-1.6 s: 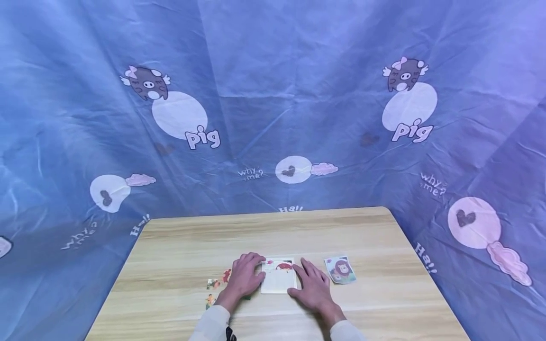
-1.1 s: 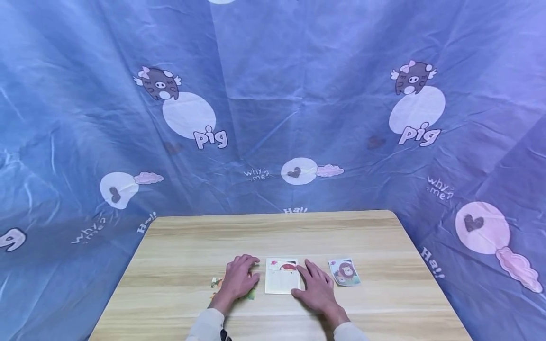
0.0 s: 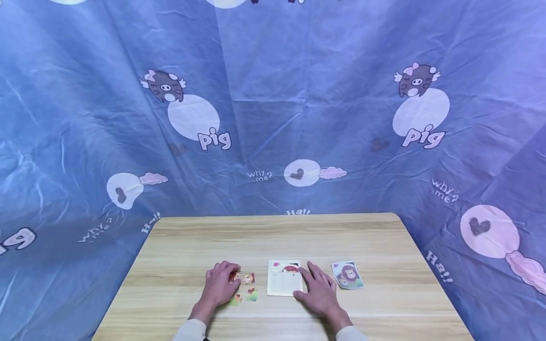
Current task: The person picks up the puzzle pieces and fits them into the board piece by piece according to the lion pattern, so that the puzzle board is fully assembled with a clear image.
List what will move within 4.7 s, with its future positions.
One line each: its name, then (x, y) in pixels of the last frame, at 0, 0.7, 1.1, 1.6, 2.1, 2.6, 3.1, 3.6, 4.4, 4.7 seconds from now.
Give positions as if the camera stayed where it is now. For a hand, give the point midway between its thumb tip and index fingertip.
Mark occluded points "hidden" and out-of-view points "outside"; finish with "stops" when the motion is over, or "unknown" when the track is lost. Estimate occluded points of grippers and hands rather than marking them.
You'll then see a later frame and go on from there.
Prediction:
green and orange puzzle piece with lion tail: (220, 282) (220, 282) (220, 282) (219, 281) (218, 282) (219, 283) (228, 280) (242, 280) (260, 277) (268, 279)
left hand: (244, 277) (230, 280) (226, 282) (223, 285) (221, 287) (219, 284) (228, 282) (242, 282) (261, 278) (268, 280)

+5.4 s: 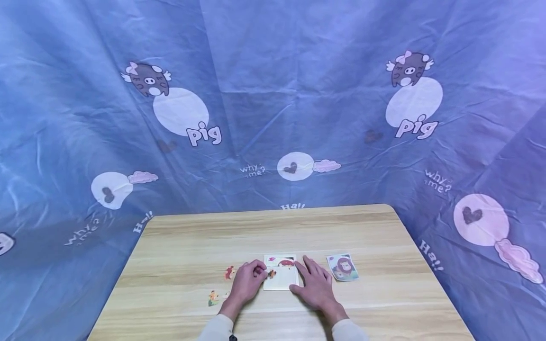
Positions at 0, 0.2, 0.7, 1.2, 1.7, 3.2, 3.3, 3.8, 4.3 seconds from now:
left hand: (271, 275) (272, 274) (272, 272) (272, 276) (274, 275) (276, 275) (276, 275) (266, 272) (251, 274)

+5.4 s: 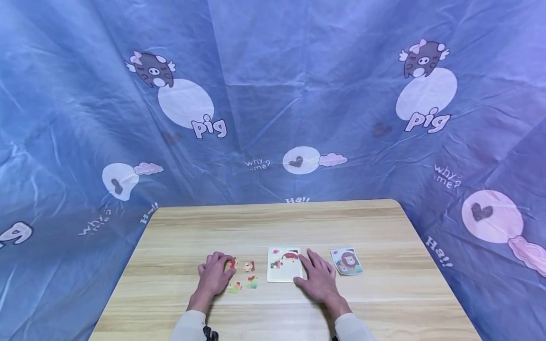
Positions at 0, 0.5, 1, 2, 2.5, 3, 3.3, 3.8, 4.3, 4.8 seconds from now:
red lion mane puzzle piece: (232, 264) (232, 264) (231, 264) (234, 264) (244, 263) (257, 265) (266, 266) (275, 266) (281, 265) (283, 264)
left hand: (237, 267) (236, 264) (236, 266) (238, 263) (248, 264) (260, 264) (270, 265) (278, 266) (283, 266) (286, 264)

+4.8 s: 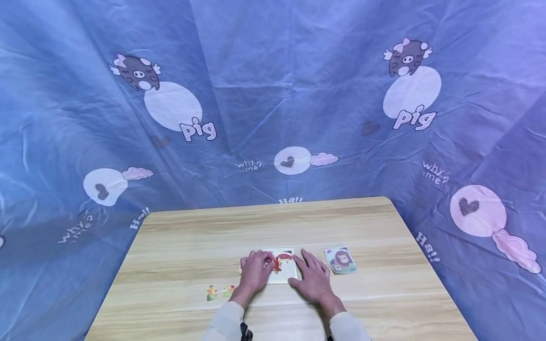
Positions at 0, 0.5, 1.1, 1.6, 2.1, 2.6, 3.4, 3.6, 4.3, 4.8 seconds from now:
left hand: (279, 265) (282, 264) (283, 267) (283, 269) (272, 267) (260, 267) (249, 268) (247, 268) (246, 268) (254, 265)

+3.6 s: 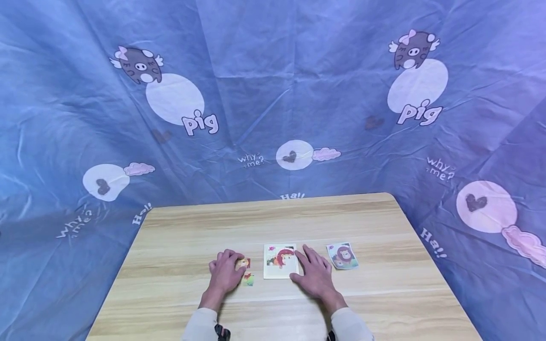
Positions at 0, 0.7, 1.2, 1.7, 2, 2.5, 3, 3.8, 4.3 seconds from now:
lion face puzzle piece: (245, 263) (243, 261) (250, 261) (267, 263) (275, 263) (279, 261) (286, 261) stops
left hand: (249, 265) (248, 265) (256, 262) (270, 264) (276, 264) (281, 260) (288, 261) (291, 262) (294, 265)

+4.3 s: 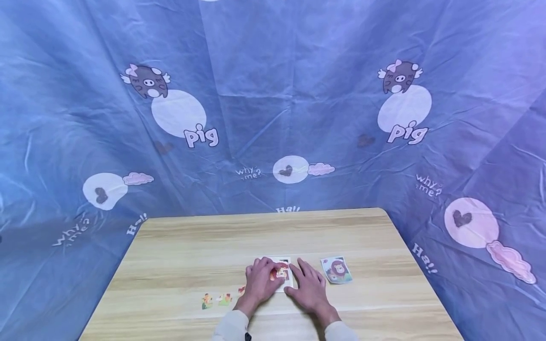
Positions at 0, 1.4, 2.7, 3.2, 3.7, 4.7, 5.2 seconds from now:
left hand: (287, 276) (288, 274) (245, 291) (218, 302) (211, 307) (208, 304) (209, 296)

